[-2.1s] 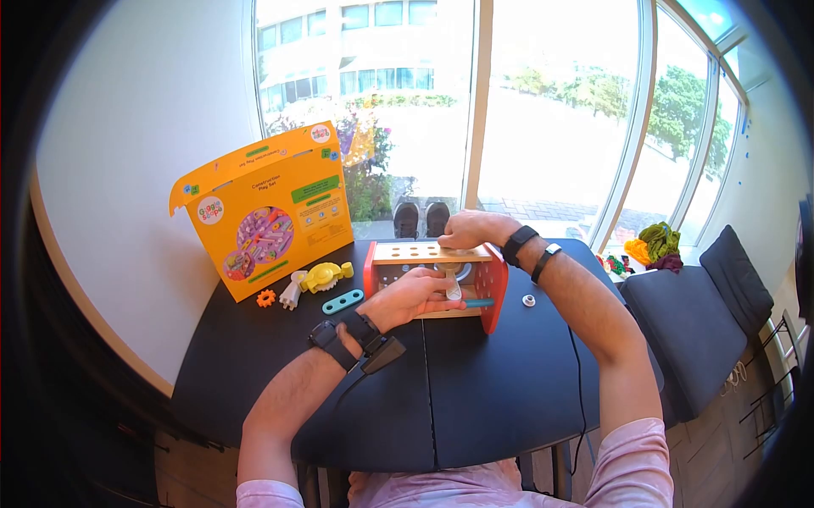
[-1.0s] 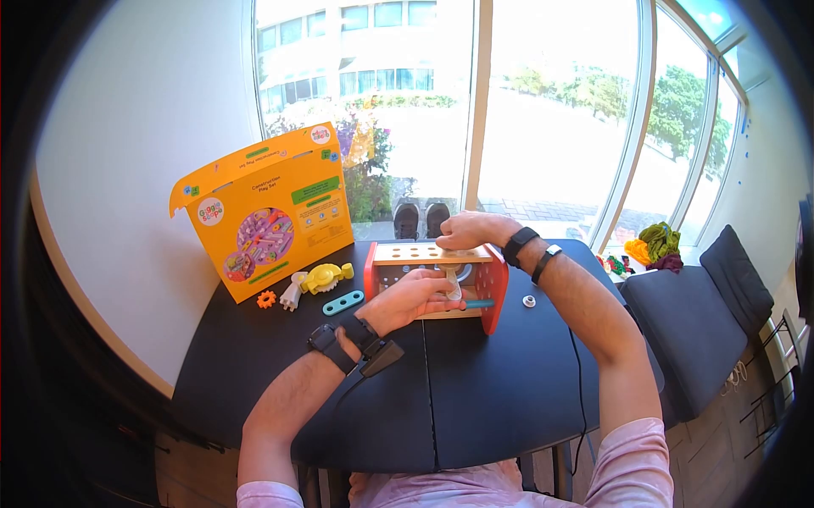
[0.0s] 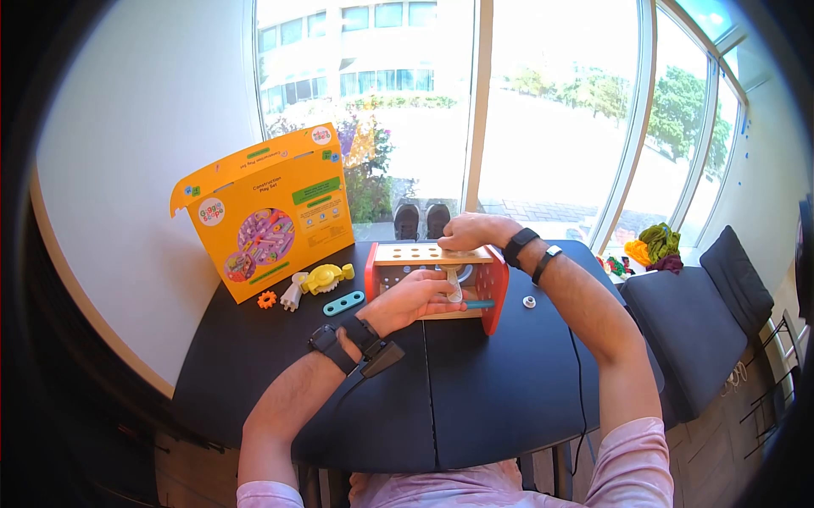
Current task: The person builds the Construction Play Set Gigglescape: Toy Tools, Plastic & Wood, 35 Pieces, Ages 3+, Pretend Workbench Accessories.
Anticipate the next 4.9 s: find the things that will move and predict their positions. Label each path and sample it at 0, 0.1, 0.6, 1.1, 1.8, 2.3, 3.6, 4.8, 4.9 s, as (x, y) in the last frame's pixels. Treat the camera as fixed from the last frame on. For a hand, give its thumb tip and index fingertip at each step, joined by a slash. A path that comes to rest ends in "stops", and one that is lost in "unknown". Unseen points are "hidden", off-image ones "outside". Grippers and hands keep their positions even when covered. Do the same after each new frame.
gray toy wrench: (454, 286) (454, 286) (454, 285) (452, 287) (461, 273) (560, 277) (559, 309) stops
left hand: (455, 287)/(459, 287) (456, 287)/(459, 287) (455, 287)/(458, 287) (452, 293)/(458, 289) (455, 307)/(473, 296) (359, 260)/(365, 259) (373, 316)/(372, 293) (357, 305)/(355, 277) (338, 286)/(334, 258)
right hand: (438, 241)/(455, 244) (438, 240)/(457, 244) (438, 244)/(450, 245) (437, 242)/(460, 244) (468, 308)/(455, 285) (560, 286)/(566, 282) (483, 306)/(480, 269) (483, 307)/(485, 267) (487, 304)/(492, 262)

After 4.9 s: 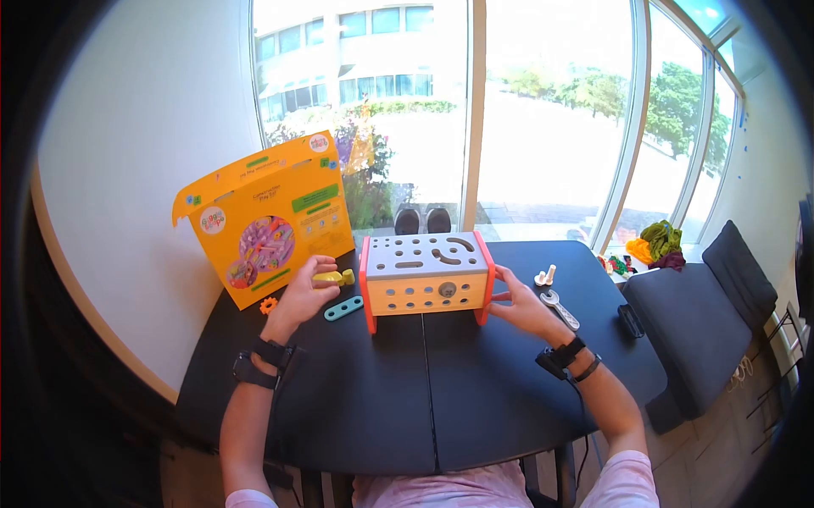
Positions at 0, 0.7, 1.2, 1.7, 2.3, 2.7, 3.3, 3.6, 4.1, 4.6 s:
orange gear: (268, 305) (268, 305) (268, 305) (270, 304) (272, 303) (272, 312) (355, 291) (400, 293) (406, 295) (408, 289)
white toy bolt: (551, 273) (551, 273) (551, 273) (551, 273) (542, 256) (530, 257) (502, 281) (465, 304) (412, 299) (410, 298)
left hand: (338, 292)/(334, 264) (328, 310)/(325, 292) (317, 303)/(313, 286) (294, 291)/(290, 277) (272, 305)/(266, 301) (274, 316)/(266, 304) (345, 289)/(348, 280) (386, 294)/(390, 285) (398, 296)/(399, 282) (383, 279)/(392, 258)
right hand: (485, 306)/(490, 264) (528, 285)/(532, 252) (565, 272)/(570, 244) (553, 266)/(554, 265) (542, 258)/(541, 253) (533, 261)/(531, 252) (510, 290)/(500, 279) (468, 310)/(474, 308) (409, 299)/(420, 299) (408, 302)/(427, 259)

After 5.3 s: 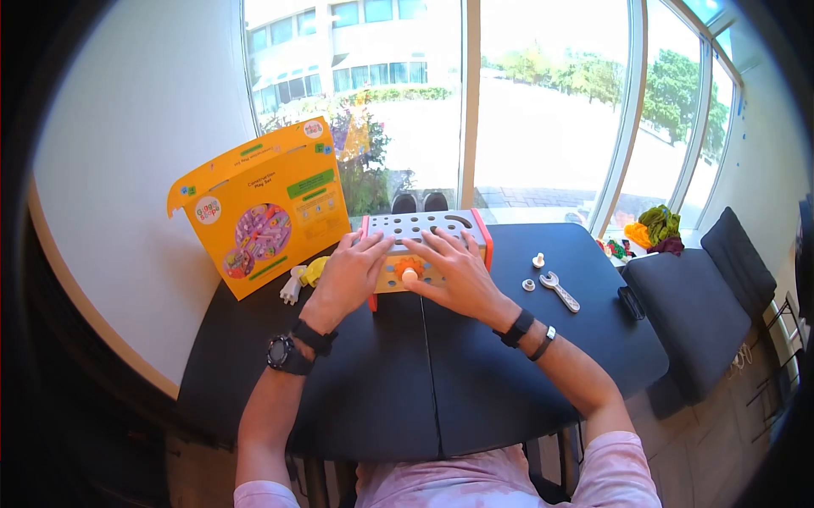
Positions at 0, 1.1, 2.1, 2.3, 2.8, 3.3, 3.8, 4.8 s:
white toy bolt: (538, 260) hidden (523, 240) (500, 213) (473, 232) (471, 232) (474, 236) hidden
left hand: (382, 256)/(391, 236) (380, 267)/(391, 246) (381, 271)/(382, 251) (383, 272)/(379, 253) stops
right hand: (408, 284)/(417, 251) (478, 242)/(474, 230) (521, 242)/(528, 236) (499, 216)/(499, 208) (472, 232)/(475, 229) (466, 230)/(478, 229) (467, 233)/(479, 231) (467, 228)/(493, 240)

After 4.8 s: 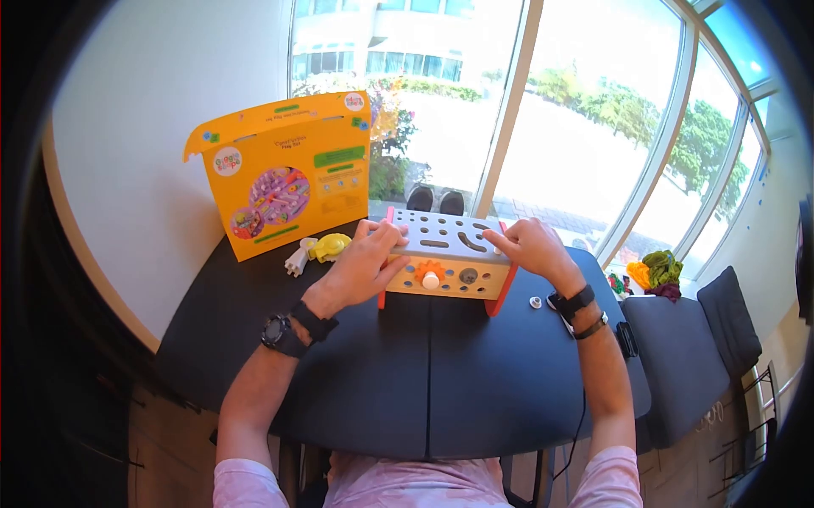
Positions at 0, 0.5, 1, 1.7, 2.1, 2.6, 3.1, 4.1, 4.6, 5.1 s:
white toy bolt: hidden hidden hidden (499, 243) (522, 238) stops
yellow toy circular saw: (327, 249) (327, 249) (327, 249) (327, 249) (327, 249) (327, 249) (327, 249) (327, 249) (328, 244) (355, 181)
left hand: (406, 262)/(401, 244) (404, 262)/(399, 243) (405, 262)/(400, 244) (406, 262)/(400, 244) (404, 262)/(400, 244) (377, 232)/(380, 207) (304, 247)/(296, 230) (342, 283)/(334, 264) (304, 262)/(296, 244) (344, 211)/(338, 205)
right hand: (496, 235)/(518, 252) (497, 234)/(517, 247) (491, 233)/(512, 249) (499, 249)/(501, 242) (518, 242)/(522, 225) (556, 291)/(559, 283) (559, 302)/(562, 296) (557, 312)/(557, 302) (555, 310)/(555, 301) (507, 276)/(520, 229)

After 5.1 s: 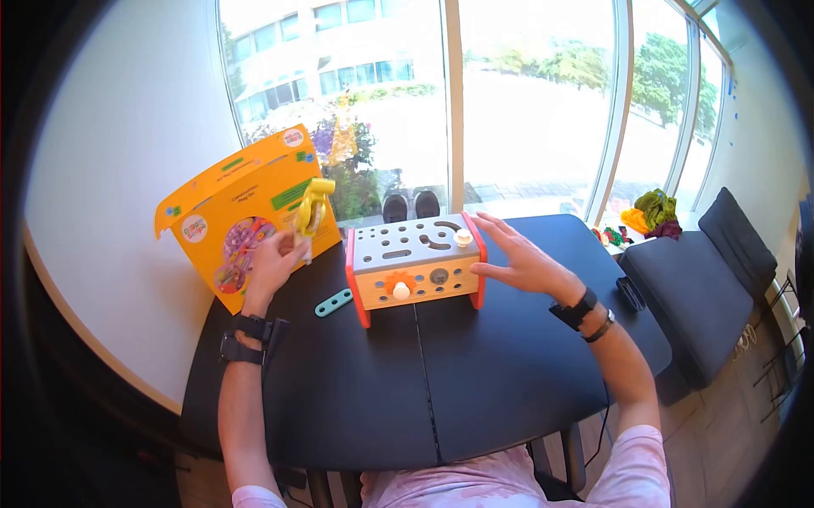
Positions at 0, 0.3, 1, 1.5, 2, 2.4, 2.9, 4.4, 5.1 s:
yellow toy circular saw: (309, 215) (344, 202) (356, 212) (364, 217) (375, 221) stops
teal three-hole strip: (334, 302) (334, 302) (334, 302) (334, 302) (334, 302) (334, 302) (334, 302) (438, 371) (395, 269)
left hand: (306, 246)/(301, 241) (356, 223)/(356, 213) (368, 233)/(365, 223) (368, 245)/(364, 244) (378, 263)/(359, 257) (376, 265)/(356, 262) (323, 292)/(322, 276) (416, 387)/(417, 377) (371, 289)/(369, 278)
right hand: (472, 269)/(476, 217) (457, 269)/(462, 224) (458, 271)/(462, 223) (464, 262)/(459, 215) (462, 246)/(451, 207) (459, 247)/(446, 206) (490, 244)/(486, 215) (466, 380)/(455, 369) (423, 275)/(412, 265)

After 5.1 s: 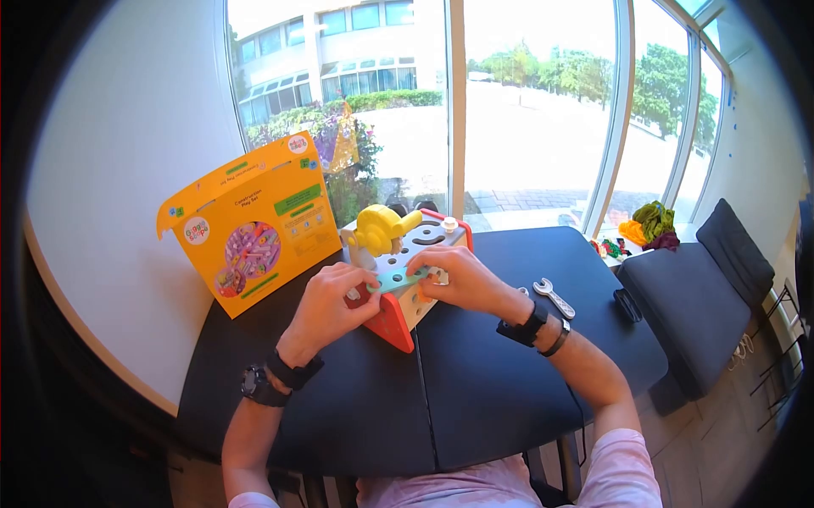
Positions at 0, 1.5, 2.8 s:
gray toy nut: (523, 291) (515, 292) (427, 330)
left hand: (373, 297)/(372, 286) (374, 351)/(370, 345) (373, 367)/(369, 361)
right hand: (425, 285)/(414, 274) (525, 309)/(514, 295) (514, 321)/(510, 307)

